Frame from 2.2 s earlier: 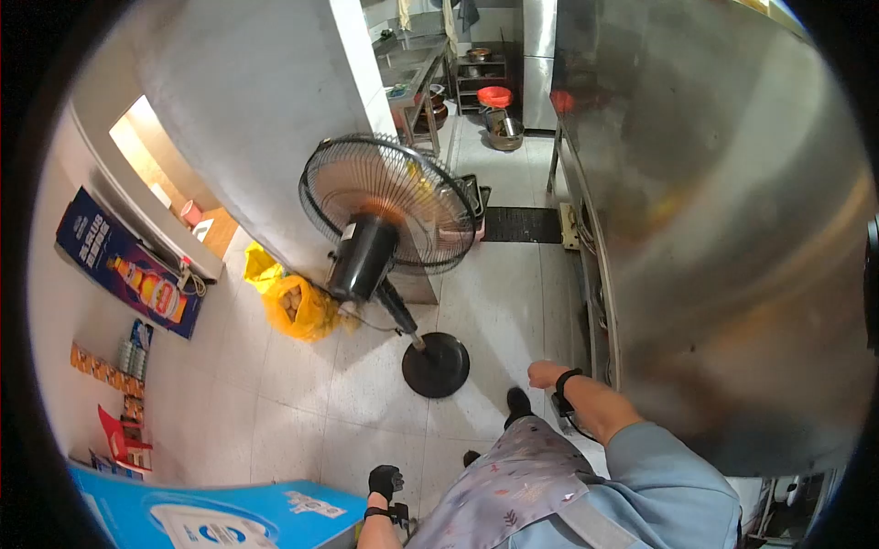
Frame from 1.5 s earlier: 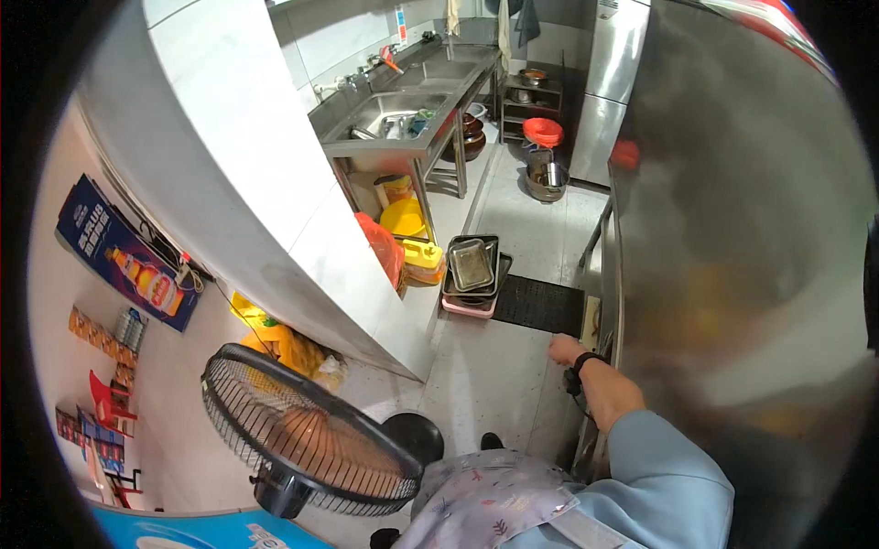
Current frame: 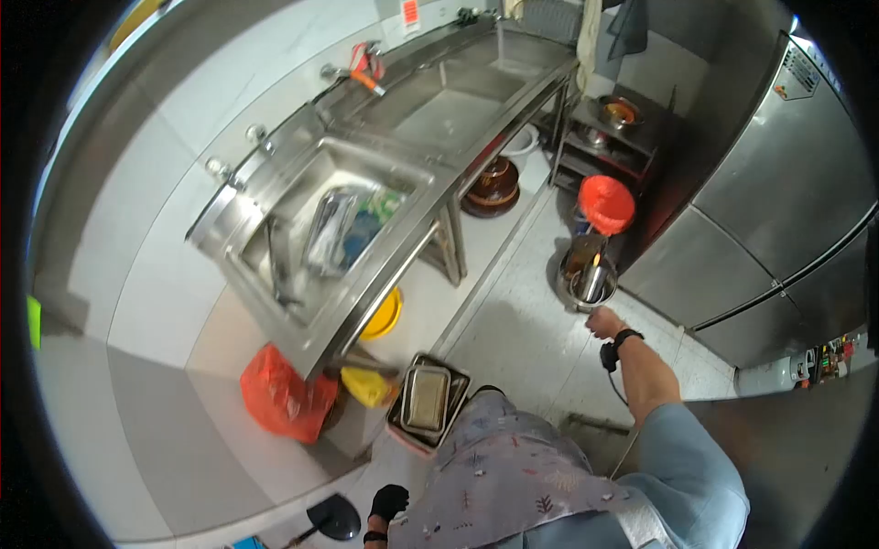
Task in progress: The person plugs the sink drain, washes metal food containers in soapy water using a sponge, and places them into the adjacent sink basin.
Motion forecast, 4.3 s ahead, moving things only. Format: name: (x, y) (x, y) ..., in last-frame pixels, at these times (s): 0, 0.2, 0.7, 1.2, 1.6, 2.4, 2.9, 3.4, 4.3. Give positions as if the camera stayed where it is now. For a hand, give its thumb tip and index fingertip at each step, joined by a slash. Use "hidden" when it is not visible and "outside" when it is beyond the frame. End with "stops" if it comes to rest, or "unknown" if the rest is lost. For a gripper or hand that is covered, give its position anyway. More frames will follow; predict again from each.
left hand: (406, 497)/(404, 490) (410, 433)/(409, 427) (455, 175)/(454, 171) (460, 112)/(457, 111) (489, 85)/(488, 84) (504, 91)/(499, 90) (502, 82)/(498, 85) (494, 85)/(490, 86) (503, 84)/(500, 83)
right hand: (588, 324)/(591, 329) (571, 286)/(572, 287) (556, 141)/(555, 143) (545, 50)/(544, 52) (528, 35)/(526, 36) (525, 79)/(523, 80) (523, 100)/(523, 102) (490, 53)/(485, 53) (490, 72)/(486, 73)

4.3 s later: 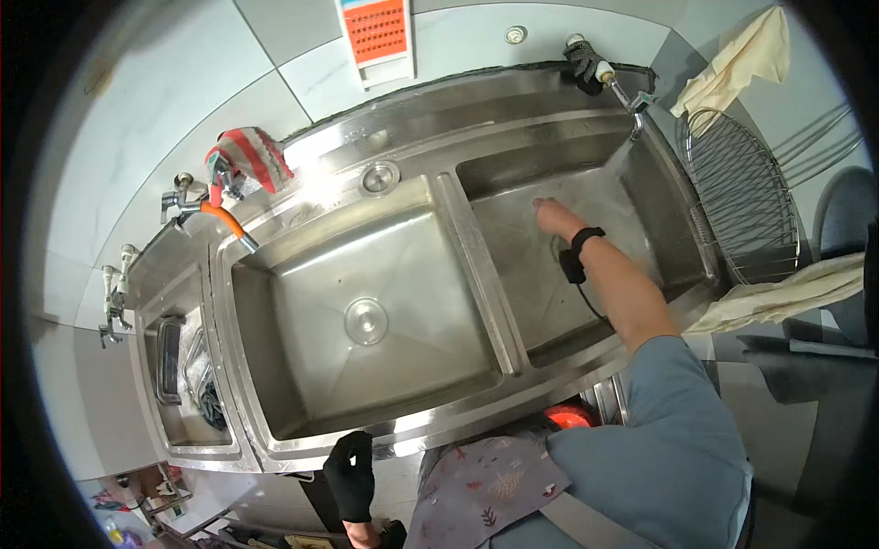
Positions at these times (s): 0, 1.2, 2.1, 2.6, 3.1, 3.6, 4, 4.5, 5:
round metal drain plug: (379, 177) (379, 177) (397, 209) (559, 269) (562, 248) (562, 246) (562, 245) (565, 257) (568, 254)
left hand: (368, 445)/(365, 438) (401, 441)/(397, 434) (377, 448)/(373, 439) (401, 426)/(399, 416) (407, 429)/(405, 421) (415, 421)/(412, 413) (415, 426)/(412, 420) (427, 427)/(423, 418) (430, 431)/(427, 422)
right hand: (538, 221)/(537, 210) (528, 305)/(526, 300) (413, 226)/(391, 204) (563, 291)/(566, 284) (568, 268)/(566, 253) (571, 266)/(576, 267) (568, 264)/(572, 264) (572, 289)/(576, 283) (585, 283)/(583, 272)

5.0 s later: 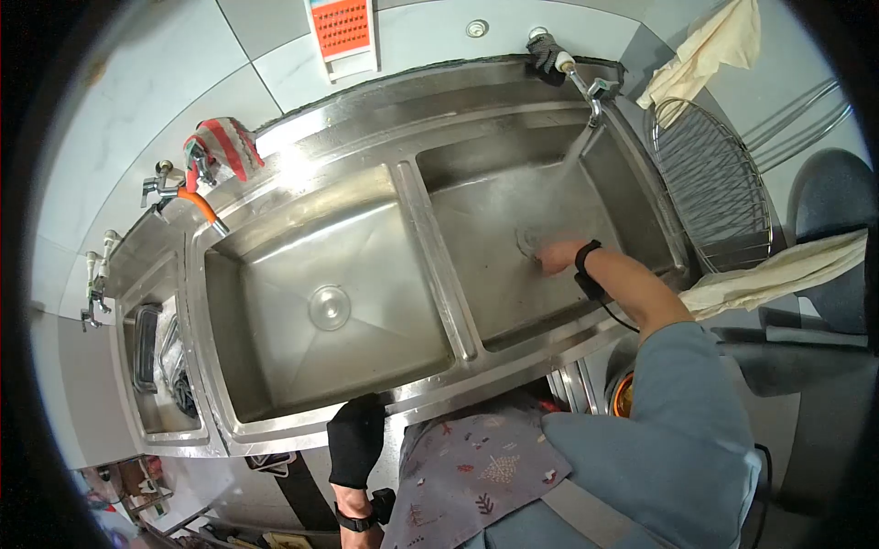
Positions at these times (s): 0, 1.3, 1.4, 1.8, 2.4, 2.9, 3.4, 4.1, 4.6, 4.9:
round metal drain plug: (530, 243) (532, 238) (531, 239) (530, 241) (532, 238) (497, 279) (497, 279) hidden hidden hidden
rectangular steel food container: (174, 360) (174, 360) (174, 360) (174, 360) (174, 360) (174, 360) (174, 360) (174, 360) (174, 360) (184, 382)
dark blue dishcloth: (183, 390) (183, 390) (183, 390) (183, 390) (183, 390) (183, 390) (183, 390) (183, 390) (183, 404) (181, 412)
left hand: (379, 410)/(376, 401) (388, 414)/(386, 405) (385, 412)/(383, 402) (388, 404)/(386, 396) (387, 407)/(386, 399) (377, 417)/(377, 404) (315, 449)/(312, 433) (190, 497)/(185, 491) (149, 446)/(144, 437) (152, 406)/(151, 398)
right hand: (547, 271)/(545, 262) (544, 266)/(529, 243) (542, 266)/(527, 240) (549, 279)/(538, 263) (540, 276)/(545, 271) (528, 270)/(527, 263) (417, 175)/(409, 162) (180, 398)/(172, 388) (168, 397)/(172, 364) (178, 417)/(176, 413)

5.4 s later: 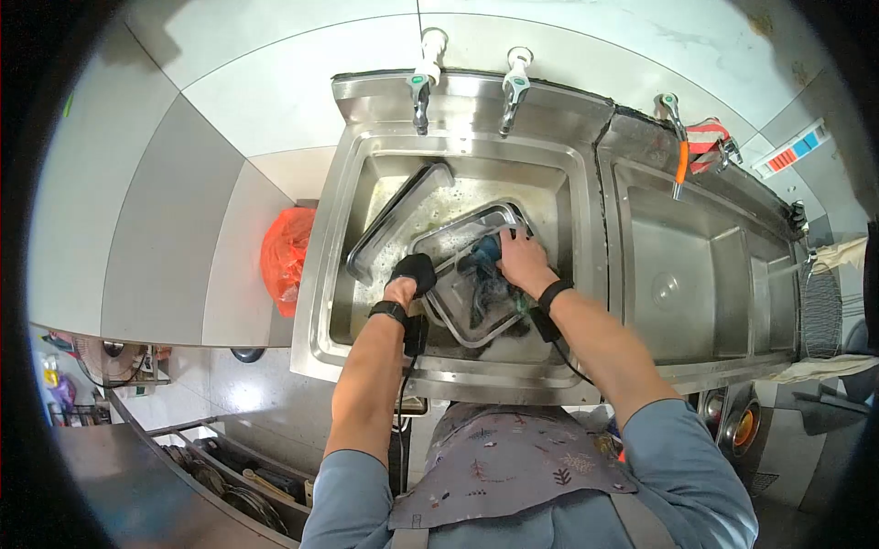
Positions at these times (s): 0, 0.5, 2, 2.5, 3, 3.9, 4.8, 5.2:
rectangular steel food container: (475, 292) (459, 295) (465, 221) (455, 241) (462, 257) (477, 267) (470, 253) (474, 273)
green scrubbing sponge: (505, 296) (505, 296) (505, 296) (505, 296) (503, 268) (473, 207) (502, 289) (515, 222)
dark blue dishcloth: (483, 272) (443, 283) (523, 309) stops
left hand: (428, 292)/(422, 283) (422, 279)/(417, 275) (420, 231)/(419, 228) (421, 250)/(424, 246) (427, 269)/(429, 265) (452, 290)/(450, 275) (441, 266)/(446, 260) (420, 289)/(436, 279)
right hand: (508, 259)/(509, 238) (455, 290)/(450, 262) (513, 229)/(513, 229) (520, 269)/(520, 232) (517, 269)/(514, 267) (480, 218)/(478, 206) (522, 291)/(522, 291) (522, 226)/(528, 223)

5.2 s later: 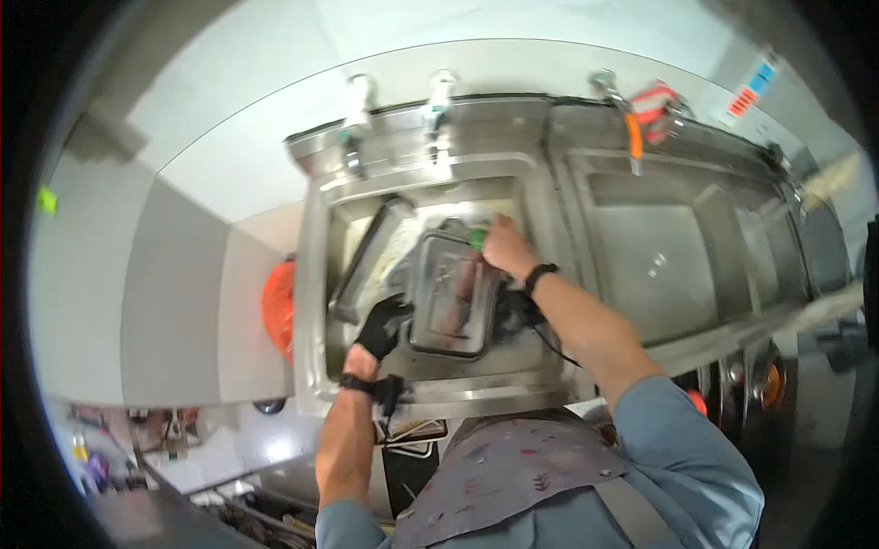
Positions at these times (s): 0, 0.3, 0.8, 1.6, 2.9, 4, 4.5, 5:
rectangular steel food container: (452, 295) (448, 289) (499, 236) (668, 263) stops
rectangular steel food container: (430, 326) (430, 326) (430, 326) (455, 274) (429, 267) (419, 269) (416, 243) (420, 286)
green scrubbing sponge: (478, 239) hidden hidden (486, 244) (446, 234) (467, 253) (479, 212) (467, 255)
left hand: (400, 320)/(412, 309) (402, 293)/(406, 287) (418, 253)/(420, 250) (412, 316)/(404, 285) (413, 299)/(414, 294) (397, 300)/(403, 286) (379, 278)/(373, 276) (380, 299)/(369, 274)
right hand: (484, 242)/(491, 237) (469, 244)/(485, 245) (552, 222)/(564, 237) (540, 237)/(540, 220) (462, 236)/(459, 224) (481, 260)/(484, 251) (470, 230)/(471, 215) (477, 265)/(473, 253)

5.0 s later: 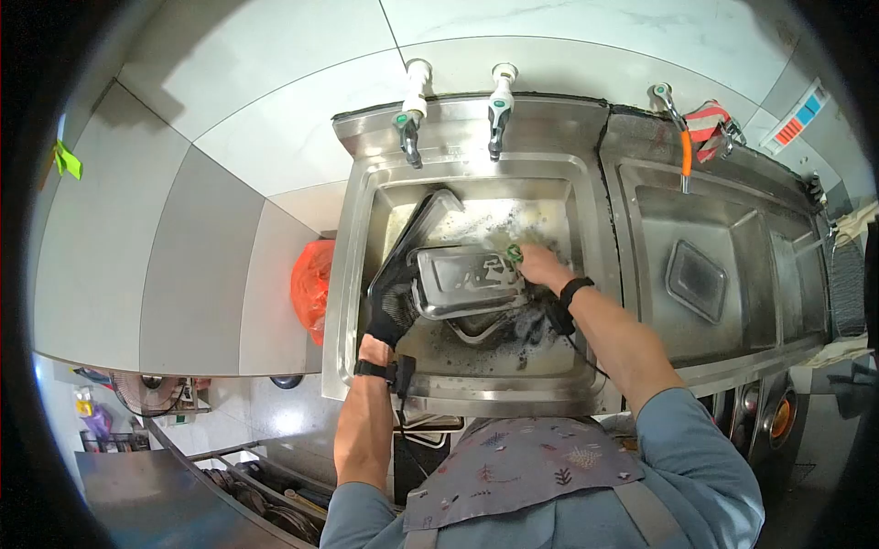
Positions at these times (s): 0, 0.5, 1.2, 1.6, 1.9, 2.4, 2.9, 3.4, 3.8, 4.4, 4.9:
rectangular steel food container: (467, 281) (489, 279) (485, 282) (485, 282) (485, 275) (473, 278) (469, 295) (528, 252) (649, 290) (698, 305) (698, 305)
rectangular steel food container: (479, 321) (479, 321) (479, 321) (479, 321) (479, 321) (479, 321) (479, 321) (479, 321) (479, 321) (494, 285) (494, 286)
green scrubbing sponge: (512, 254) (425, 271) (529, 235) (436, 259) (445, 300) (521, 284) (507, 232) (543, 281) (531, 286) (514, 291) (480, 291)
left hand: (420, 288)/(411, 262) (453, 299)/(453, 277) (453, 296)/(449, 273) (452, 280)/(452, 265) (449, 283)/(451, 279) (430, 283)/(428, 278) (424, 310)/(416, 285) (489, 316)/(482, 306) (629, 322)/(646, 316) (449, 290)/(438, 283) (438, 307)/(428, 302)
right hand: (520, 264)/(517, 252) (429, 283)/(427, 263) (525, 240)/(533, 237) (443, 268)/(442, 255) (457, 320)/(448, 307) (519, 288)/(522, 282) (509, 232)/(507, 226) (520, 312)/(522, 311) (514, 322)/(507, 310) (518, 293)/(520, 291) (484, 315)/(471, 294)

